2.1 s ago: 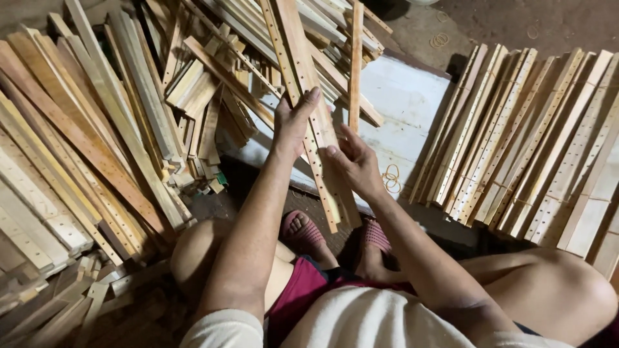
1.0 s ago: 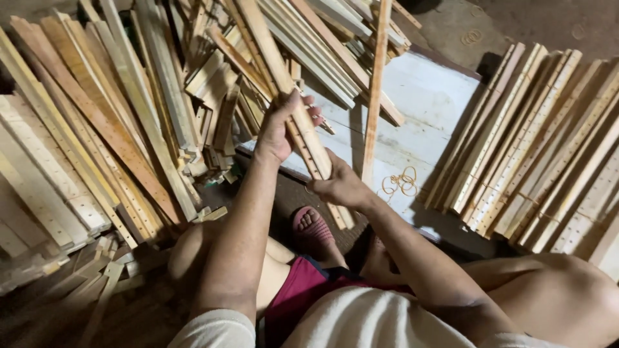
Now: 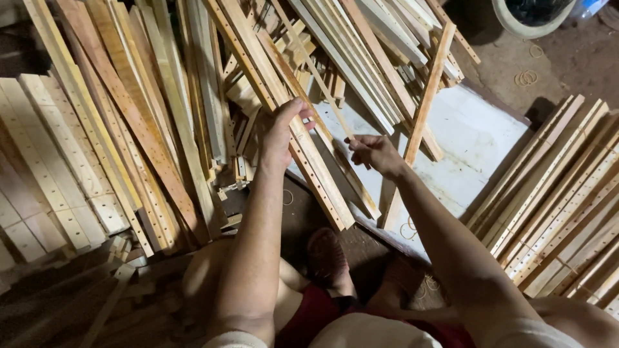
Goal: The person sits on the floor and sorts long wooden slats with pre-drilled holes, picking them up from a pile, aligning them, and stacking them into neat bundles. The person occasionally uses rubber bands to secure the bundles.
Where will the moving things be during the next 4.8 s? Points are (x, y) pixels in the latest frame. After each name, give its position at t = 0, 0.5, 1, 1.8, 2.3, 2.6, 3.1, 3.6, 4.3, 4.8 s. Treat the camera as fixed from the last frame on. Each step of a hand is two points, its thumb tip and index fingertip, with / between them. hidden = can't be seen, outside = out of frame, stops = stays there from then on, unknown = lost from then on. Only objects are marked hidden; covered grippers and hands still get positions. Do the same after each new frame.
bundle of drilled wooden slats: (276, 111) (281, 93) (326, 102) (307, 104) (307, 100) (302, 99) (305, 91) (314, 95) (314, 102) (308, 90)
orange wooden slat: (421, 121) (421, 121) (443, 152) (443, 166) stops
pinkish wooden slat: (387, 73) (387, 73) (387, 73) (361, 49) (356, 90) (345, 94) stops
thin drilled wooden slat: (314, 72) (243, 48) hidden hidden hidden hidden hidden hidden hidden hidden
pale wooden slat: hidden hidden hidden hidden hidden hidden hidden (368, 13) (376, 2) (338, 75)
left hand: (302, 100)/(301, 104) (312, 106)/(308, 110) (355, 121)/(347, 120) (335, 113)/(326, 112) (338, 114)/(329, 116) (334, 112)/(326, 116) (338, 106)/(329, 109) (341, 108)/(331, 112) (341, 109)/(331, 111) (337, 85)/(325, 95)
right hand: (351, 142)/(351, 147) (367, 145)/(367, 155) (421, 163)/(431, 165) (390, 118)/(398, 107) (355, 133)/(363, 128) (405, 80)/(414, 69) (372, 85)/(385, 64) (400, 78)/(406, 74) (400, 70)/(417, 57) (367, 171)/(366, 158)

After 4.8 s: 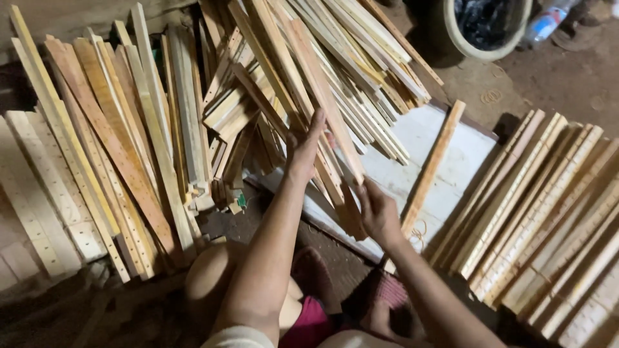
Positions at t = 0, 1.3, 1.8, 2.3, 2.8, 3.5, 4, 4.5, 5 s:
bundle of drilled wooden slats: (300, 116) (354, 242) outside (329, 338) (326, 325) (344, 328) (341, 346) (342, 338) (324, 243)
orange rubber band: hidden hidden hidden hidden (389, 218) (414, 284) (471, 271) (413, 289) (322, 193)
left hand: (326, 110)/(316, 120) (411, 212)/(392, 204) (409, 336)/(389, 313) (396, 311)/(388, 301) (388, 294)/(368, 285) (429, 305)/(410, 281) (414, 335)/(397, 321) (416, 330)/(408, 302) (387, 118)/(366, 112)
right hand: (358, 188)/(357, 176) (327, 296)/(312, 280) (426, 239)/(412, 232) (440, 206)/(412, 201) (391, 225)/(392, 220) (416, 275)/(416, 282) (508, 263)/(480, 259) (540, 274)/(435, 207) (318, 324)/(324, 258)

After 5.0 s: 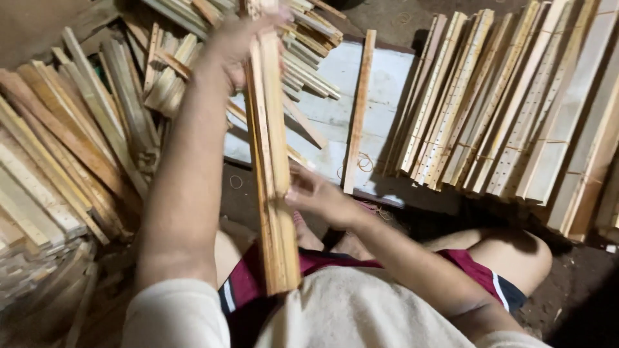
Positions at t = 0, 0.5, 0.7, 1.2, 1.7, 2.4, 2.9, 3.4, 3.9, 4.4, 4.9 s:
bundle of drilled wooden slats: (271, 145) (228, 82) (217, 147) (281, 197) (285, 191) (302, 193) (287, 221) (286, 222) (309, 238) (315, 122) (412, 89)
orange rubber band: (267, 113) (156, 47) (150, 146) hidden hidden hidden hidden hidden hidden (286, 263) (379, 187)
orange rubber band: hidden hidden hidden (363, 154) (362, 157) (359, 136) (384, 143) (327, 182) (339, 195) (337, 39) (432, 6)
left hand: (284, 23)/(273, 29) (282, 131)/(284, 138) (353, 187)/(337, 157) (321, 171)/(308, 172) (332, 179)/(318, 179) (354, 171)/(340, 162) (334, 214)/(324, 207) (314, 197)/(315, 186) (345, 223)/(342, 207) (340, 8)/(332, 2) (378, 162)/(370, 159)
right hand: (277, 202)/(282, 166) (338, 179)/(342, 156) (357, 164)/(365, 147) (366, 127)/(374, 118) (368, 164)/(371, 161) (341, 140)/(339, 140) (378, 130)/(370, 139) (358, 179)/(345, 183) (428, 91)/(366, 83) (262, 220)/(276, 212) (364, 129)/(379, 120)

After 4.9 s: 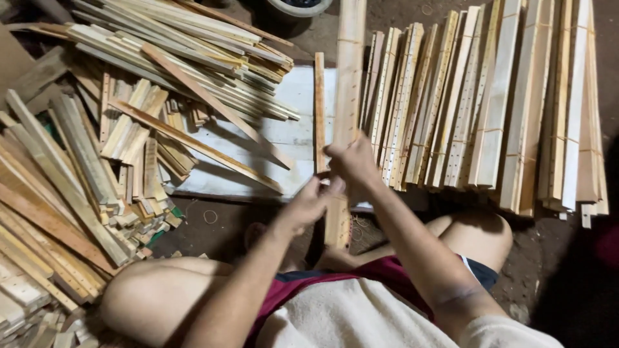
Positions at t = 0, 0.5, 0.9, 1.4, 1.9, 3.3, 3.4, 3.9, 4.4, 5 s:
bundle of drilled wooden slats: (345, 116) (427, 108) (423, 115) (417, 123) stops
orange rubber band: (338, 208) (367, 193) (389, 183) (414, 171) stops
orange rubber band: (350, 42) (383, 56) (405, 65) (428, 76) stops
left hand: (337, 182)/(331, 179) (416, 188)/(393, 176) (415, 206)/(396, 188) (382, 181)/(378, 185) (351, 160)/(361, 169) (339, 155)/(351, 166) (336, 156)/(349, 166) (333, 156)/(345, 165) (333, 153)/(345, 162) (331, 151)/(344, 158)
right hand: (320, 152)/(333, 141) (395, 131)/(421, 131) (404, 140)/(411, 135) (387, 140)/(401, 131) (360, 154)/(356, 143) (348, 158)/(342, 145) (345, 159)/(340, 145) (341, 161)/(336, 148) stops

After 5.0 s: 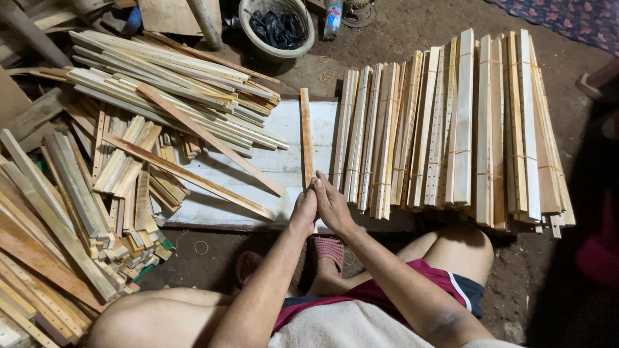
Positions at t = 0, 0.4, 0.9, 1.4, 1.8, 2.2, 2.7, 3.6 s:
pinkish wooden slat: (211, 140) (211, 140) (211, 140) (205, 147) (211, 151) (211, 151) (223, 132) (195, 179)
left hand: (311, 172)/(325, 179) (311, 172)/(324, 178) (279, 172)/(303, 174) (239, 185)/(243, 190) (229, 183)/(232, 187) (212, 181)/(209, 196) (193, 181)/(202, 192) (195, 175)/(211, 177)
right hand: (316, 180)/(313, 170) (314, 182)/(312, 171) (284, 199)/(279, 175) (276, 198)/(277, 195) (257, 217)/(266, 196) (246, 213)/(248, 222) (274, 190)/(286, 169) (240, 217)/(235, 212)

